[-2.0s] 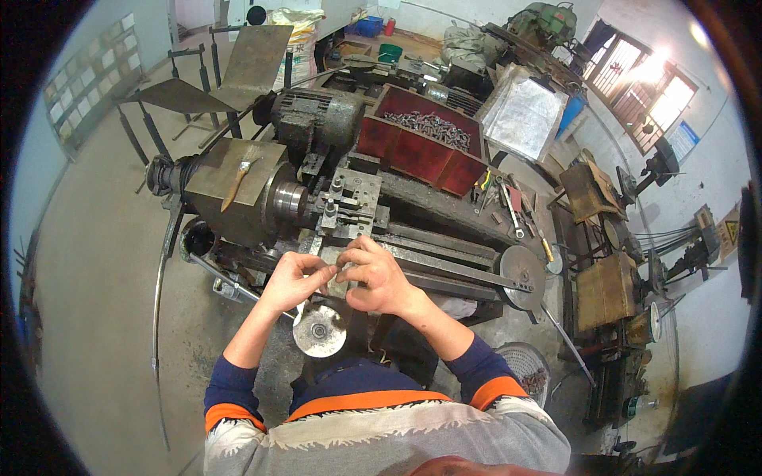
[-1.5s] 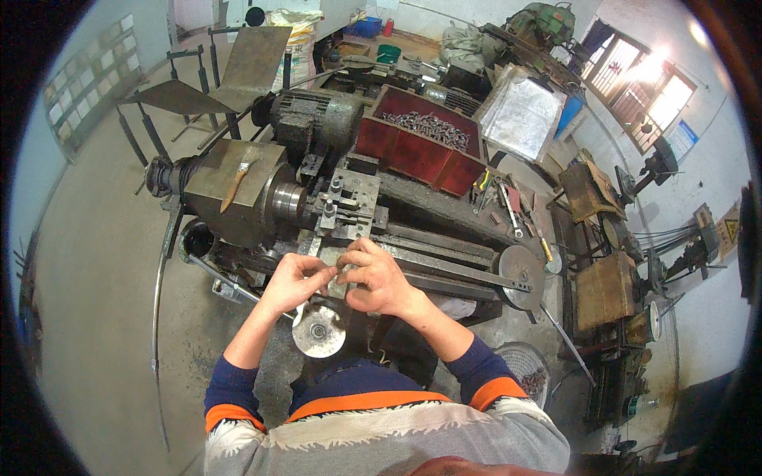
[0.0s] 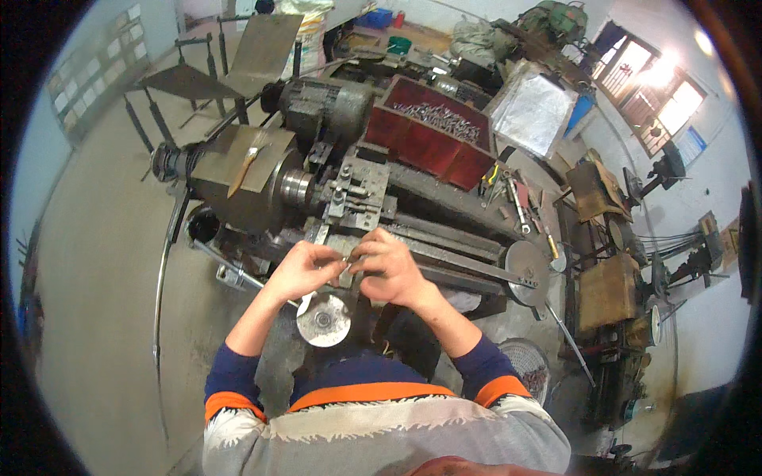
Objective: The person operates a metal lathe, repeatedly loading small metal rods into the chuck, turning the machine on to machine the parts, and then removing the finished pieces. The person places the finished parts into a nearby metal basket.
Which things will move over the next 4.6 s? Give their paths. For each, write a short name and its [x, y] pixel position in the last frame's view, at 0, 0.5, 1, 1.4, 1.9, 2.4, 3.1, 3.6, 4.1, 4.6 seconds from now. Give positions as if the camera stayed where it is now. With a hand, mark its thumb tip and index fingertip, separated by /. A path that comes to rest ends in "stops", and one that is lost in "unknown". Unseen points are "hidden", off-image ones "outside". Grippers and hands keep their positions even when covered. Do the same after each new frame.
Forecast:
small metal rod workpiece: [346, 259] [365, 259] [368, 258] [370, 258] [371, 259] [372, 259] hidden hidden hidden hidden
left hand: [342, 267]/[342, 268] [357, 266]/[358, 261] [363, 265]/[363, 260] [366, 266]/[366, 257] [367, 266]/[367, 256] [366, 265]/[365, 256] [266, 264]/[270, 247] [264, 265]/[267, 254] stops
right hand: [367, 282]/[355, 270] [387, 289]/[369, 273] [390, 290]/[372, 272] [391, 287]/[373, 272] [386, 288]/[372, 269] [389, 287]/[375, 271] [442, 181]/[443, 157] [506, 347]/[512, 334] [518, 380]/[524, 374] [514, 384]/[517, 377]

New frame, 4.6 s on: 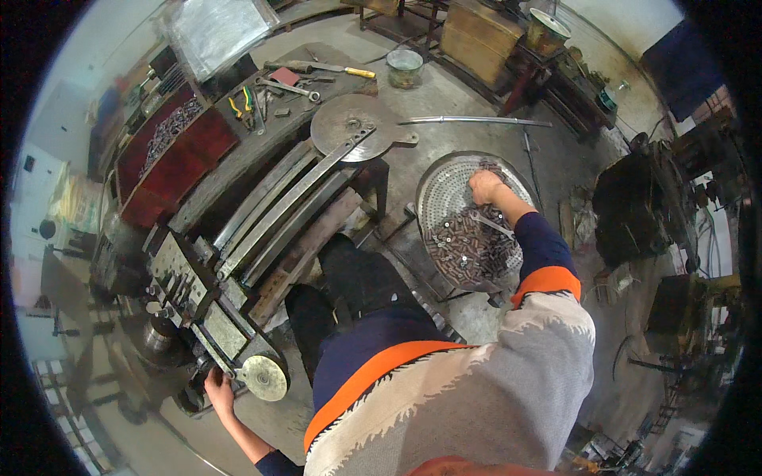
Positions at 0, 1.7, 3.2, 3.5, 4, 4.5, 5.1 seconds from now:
long chuck clamping lever: [190, 449] [190, 449] [212, 472] [227, 467] [232, 471] outside [201, 473]
small metal rod workpiece: hidden [406, 192] [175, 295] [178, 299] [180, 300] [180, 292] [178, 303]
left hand: [224, 375]/[219, 366] [219, 371]/[209, 363] [215, 464]/[203, 465] [259, 474]/outside outside outside [229, 400]/[228, 399]
right hand: [479, 198]/[475, 189] [409, 205]/[404, 195] [182, 302]/[179, 300] [182, 305]/[179, 306] [179, 308]/[177, 300] [182, 305]/[178, 299] [289, 191]/[274, 185]

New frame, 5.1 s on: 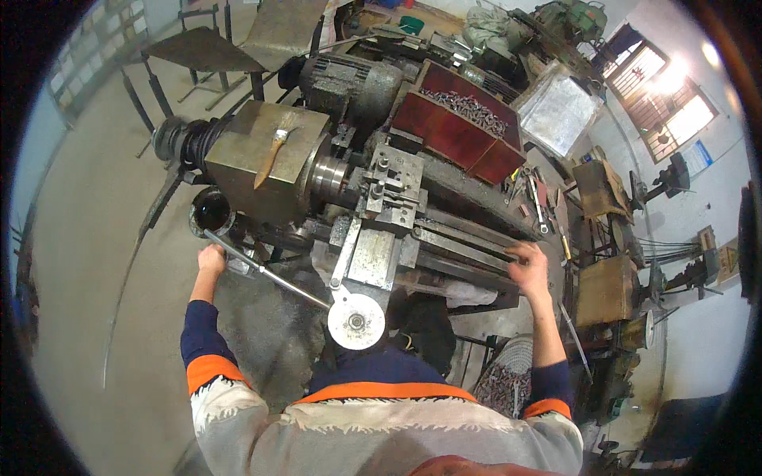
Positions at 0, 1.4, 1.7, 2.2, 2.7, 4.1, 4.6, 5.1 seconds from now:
cross-slide lever with white disc: [267, 273] [271, 278] [273, 279] [271, 277] [252, 291] [249, 326] [258, 334] [258, 334]
carriage feed lever with grey disc: [574, 339] [554, 342] [553, 344] [551, 341] [571, 331] [563, 337] [577, 326] [581, 330]
left hand: [223, 256]/[222, 254] [219, 227]/[216, 229] [220, 227]/[217, 230] [218, 226]/[220, 232] [191, 260]/[189, 257] [182, 318]/[175, 313] [180, 310]/[173, 305] [237, 256]/[226, 256]
right hand: [513, 264]/[511, 250] [550, 362]/[554, 365] [549, 363]/[553, 367] [548, 362]/[551, 366] [570, 335]/[574, 338] [560, 349]/[565, 353] [571, 331]/[584, 326] [536, 340]/[542, 334]

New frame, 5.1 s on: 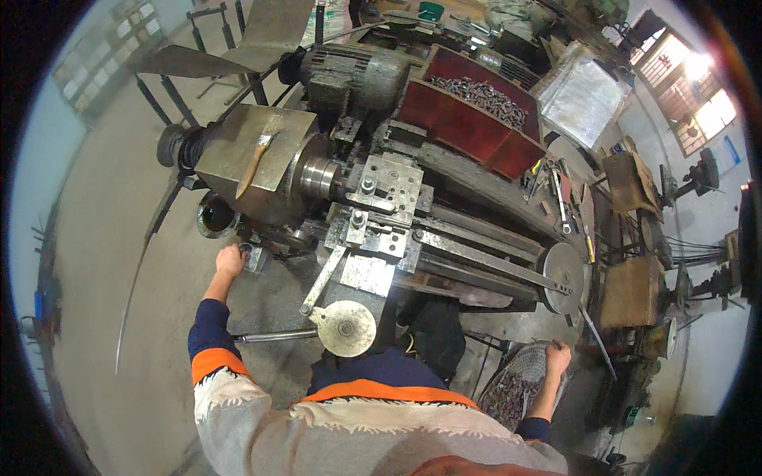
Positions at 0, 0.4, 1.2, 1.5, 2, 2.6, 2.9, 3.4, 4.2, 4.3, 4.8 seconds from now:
long chuck clamping lever: [143, 252] [143, 252] [140, 260] [168, 274] [163, 308] [163, 308] [160, 288] [173, 293] [140, 261] stops
small metal rod workpiece: hidden hidden [337, 181] [334, 180] [320, 220] [342, 238] [344, 183] [337, 181] [333, 184] [333, 184] hidden
left hand: [246, 253]/[237, 253] [257, 251]/[254, 254] [128, 261]/[125, 261] [164, 297]/[163, 306] [248, 227]/[263, 233] [347, 231]/[346, 244] [179, 264]/[170, 256] [177, 319]/[172, 321] [171, 246]/[168, 235] [214, 252]/[208, 246] [228, 260]/[227, 252]
right hand: [551, 349]/[558, 343] [558, 311]/[561, 302] [353, 184]/[347, 177] [346, 182]/[349, 177] [362, 241]/[331, 222] [361, 258]/[352, 247] [358, 186]/[360, 179] [346, 181]/[349, 175] [392, 186]/[381, 169] [443, 198]/[432, 178] [570, 295]/[574, 286]

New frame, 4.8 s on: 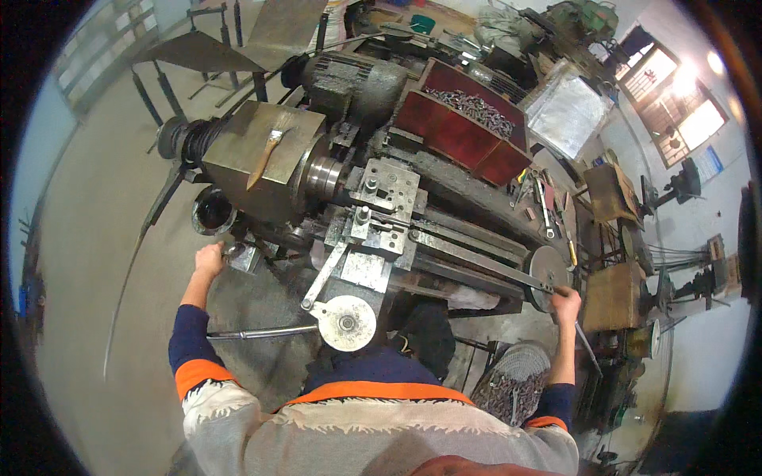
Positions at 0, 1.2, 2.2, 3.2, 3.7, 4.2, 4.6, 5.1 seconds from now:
cross-slide lever with white disc: [252, 333] [240, 322] [245, 306] [256, 276] [259, 273] stops
carriage feed lever with grey disc: [586, 342] [554, 344] [574, 337] [555, 351] [584, 324] [588, 332] stops
left hand: [220, 259]/[219, 250] [176, 288]/[175, 286] [186, 269]/[181, 266] [209, 220]/[206, 216] [215, 218]/[210, 215] [231, 253]/[222, 247] [245, 249]/[240, 250] [212, 247]/[206, 240]
right hand: [555, 296]/[558, 287] [549, 361]/[552, 361] [569, 335]/[574, 337] [550, 357]/[555, 362] [578, 320]/[584, 320] [545, 344]/[555, 337] [546, 330]/[551, 324] [453, 212]/[447, 186]

